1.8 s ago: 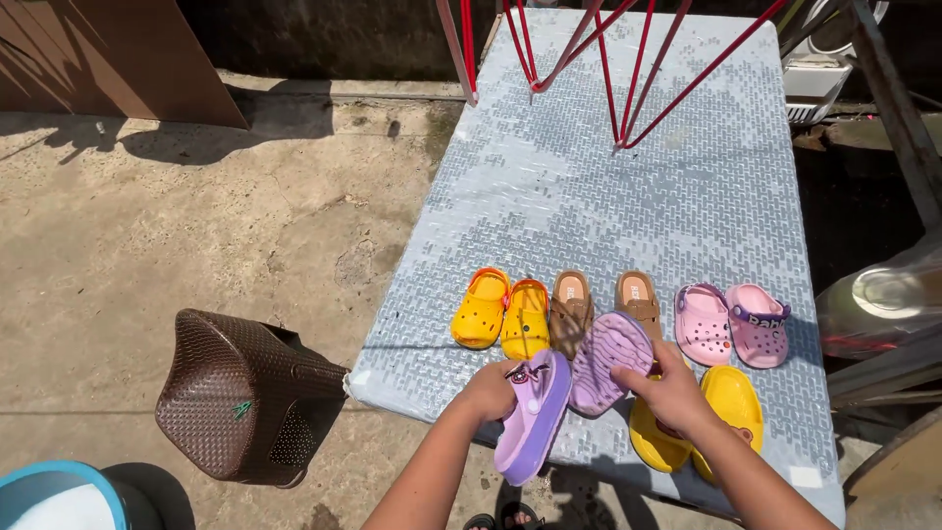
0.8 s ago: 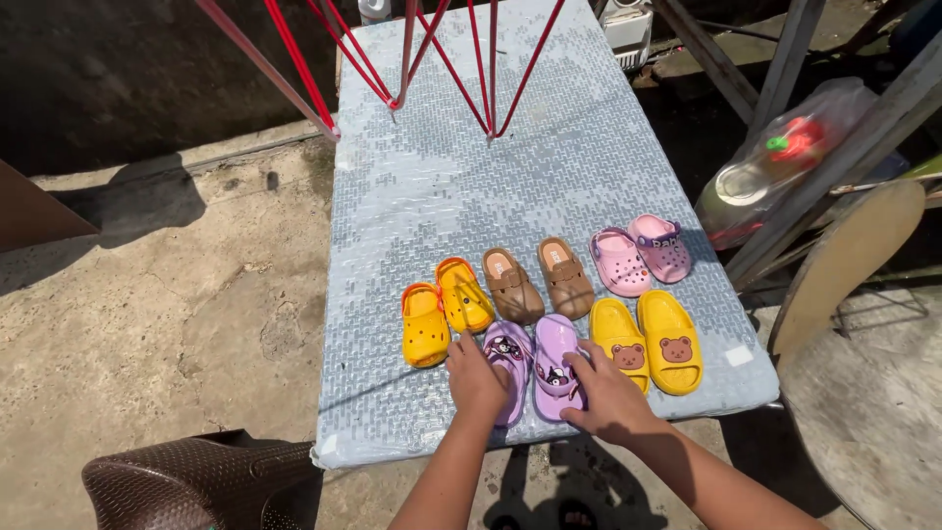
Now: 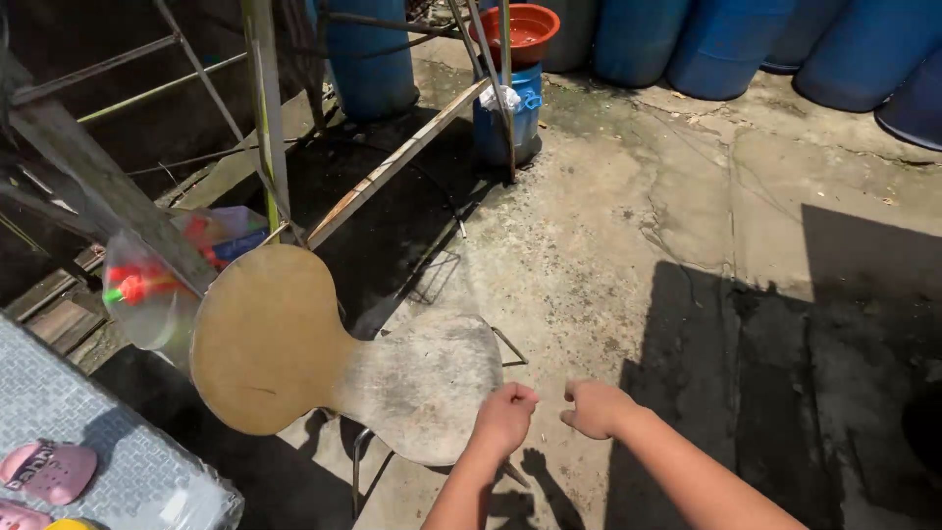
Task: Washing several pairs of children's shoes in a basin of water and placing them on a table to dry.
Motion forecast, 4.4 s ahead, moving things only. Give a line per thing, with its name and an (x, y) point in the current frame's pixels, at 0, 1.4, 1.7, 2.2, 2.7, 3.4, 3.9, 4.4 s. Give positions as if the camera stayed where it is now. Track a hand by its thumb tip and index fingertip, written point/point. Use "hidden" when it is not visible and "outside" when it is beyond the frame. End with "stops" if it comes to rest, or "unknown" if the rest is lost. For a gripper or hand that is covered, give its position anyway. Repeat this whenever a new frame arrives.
pink toddler sneaker: hidden outside outside (538, 1) (532, 10) (516, 2) outside outside
left hand: (524, 400)/(533, 403) (596, 5)/(597, 11) outside/(567, 2) (540, 22)/(536, 26) (525, 43)/(533, 58) (506, 74)/(520, 79) (502, 83)/(504, 95) (493, 64)/(499, 78)
right hand: (569, 413)/(574, 397) (633, 10)/(631, 16) (600, 1)/(599, 8) (547, 29)/(538, 34) (526, 59)/(531, 62) (514, 63)/(521, 69) (523, 44)/(527, 53) (499, 58)/(504, 65)

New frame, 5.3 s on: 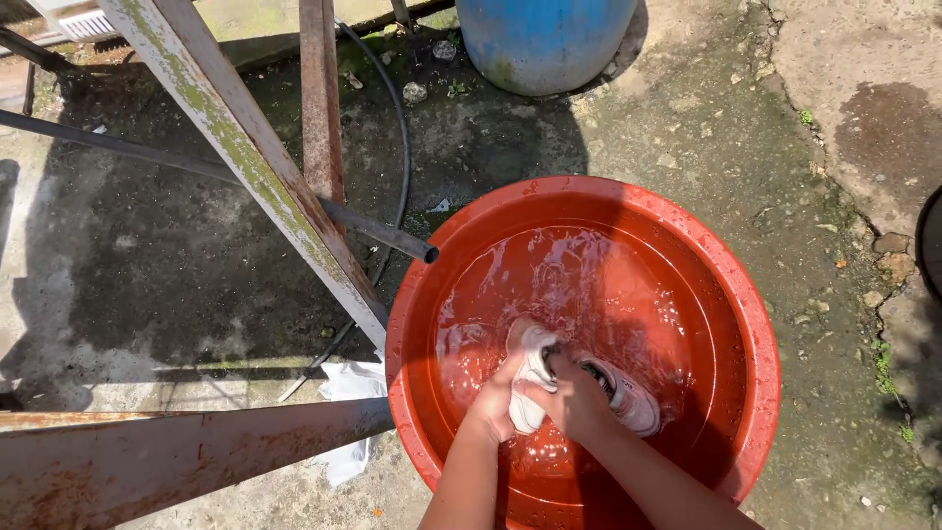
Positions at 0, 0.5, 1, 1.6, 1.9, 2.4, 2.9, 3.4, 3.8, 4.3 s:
pink toddler sneaker: (620, 395) (592, 361) (635, 389) (640, 423) (645, 401) (636, 396) (653, 425) outside outside (735, 382)
pink toddler sneaker: (531, 374) (505, 361) (505, 348) (533, 374) (531, 397) (538, 393) (560, 394) (743, 284) outside (585, 392)
left hand: (516, 353)/(541, 366) (518, 362)/(481, 368) (511, 329)/(499, 322) (534, 369)/(491, 359) (548, 392)/(502, 400) (537, 385)/(521, 409) (545, 381)/(527, 386) (630, 254)/(576, 247) (714, 104)/(612, 95) (564, 334)/(533, 354)
right hand: (524, 393)/(539, 373) (587, 390)/(608, 342) (639, 332)/(592, 336) (605, 362)/(604, 360) (566, 375)/(624, 358) (603, 398)/(599, 388) (603, 371)/(599, 374) (741, 239)/(715, 257) (874, 69)/(830, 98) (663, 290)/(641, 300)

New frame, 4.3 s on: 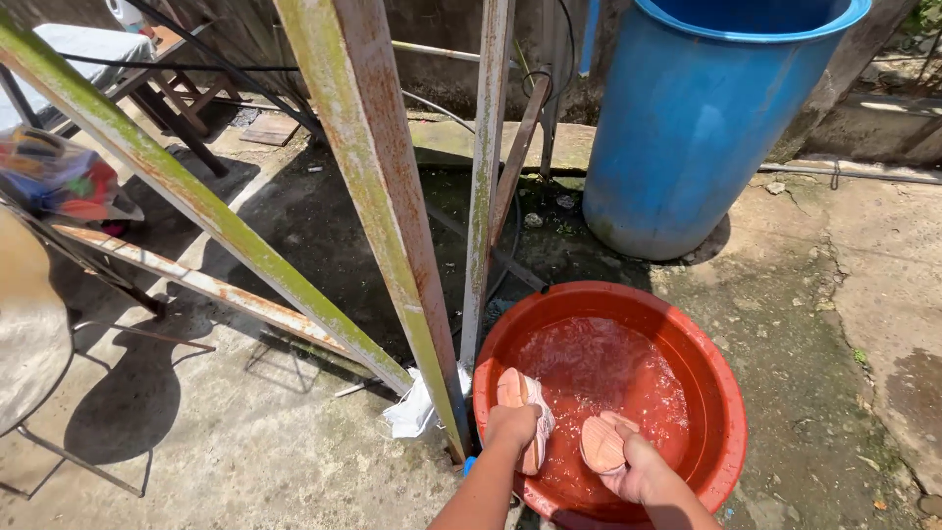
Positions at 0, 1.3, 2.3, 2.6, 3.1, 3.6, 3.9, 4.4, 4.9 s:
pink toddler sneaker: (605, 445) (631, 354) (657, 346) (660, 351) (642, 344) (527, 414) (294, 477) outside outside
pink toddler sneaker: (524, 417) (516, 319) (572, 275) (594, 275) (564, 295) (435, 415) (255, 482) outside outside
left hand: (534, 414)/(510, 426) (508, 354)/(492, 339) (559, 307)/(550, 297) (589, 300)/(573, 283) (565, 324)/(541, 305) (428, 400)/(440, 413) (225, 475)/(282, 449) outside outside
right hand: (621, 431)/(603, 432) (646, 328)/(630, 323) (681, 308)/(656, 312) (678, 310)/(663, 314) (668, 300)/(640, 321) (520, 385)/(531, 396) (308, 439)/(318, 449) outside outside

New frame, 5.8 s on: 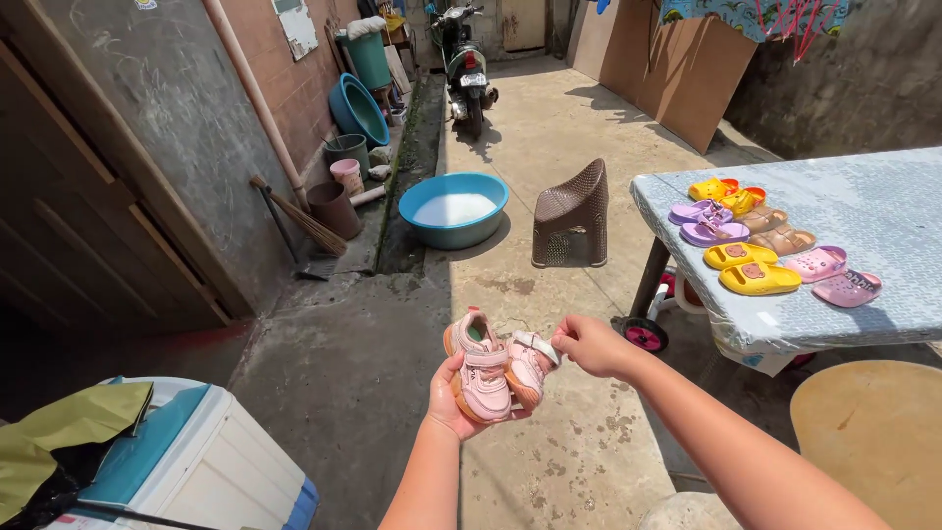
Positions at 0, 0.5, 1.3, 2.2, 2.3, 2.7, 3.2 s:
pink toddler sneaker: (528, 367) (542, 216) (826, 236) (806, 190) stops
pink toddler sneaker: (480, 370) (505, 232) (681, 187) (723, 197) (707, 187) (688, 193) (657, 197)
left hand: (464, 365)/(502, 353) (492, 218)/(519, 225) (676, 169)/(685, 196) (710, 177)/(718, 202) (696, 169)/(712, 194) (686, 174)/(697, 197) (654, 185)/(667, 201)
right hand: (560, 348)/(563, 354) (567, 232)/(572, 223) (854, 248)/(856, 247) (762, 179)/(754, 188) (772, 186)/(763, 194) (713, 183)/(708, 182) (671, 190)/(669, 192)

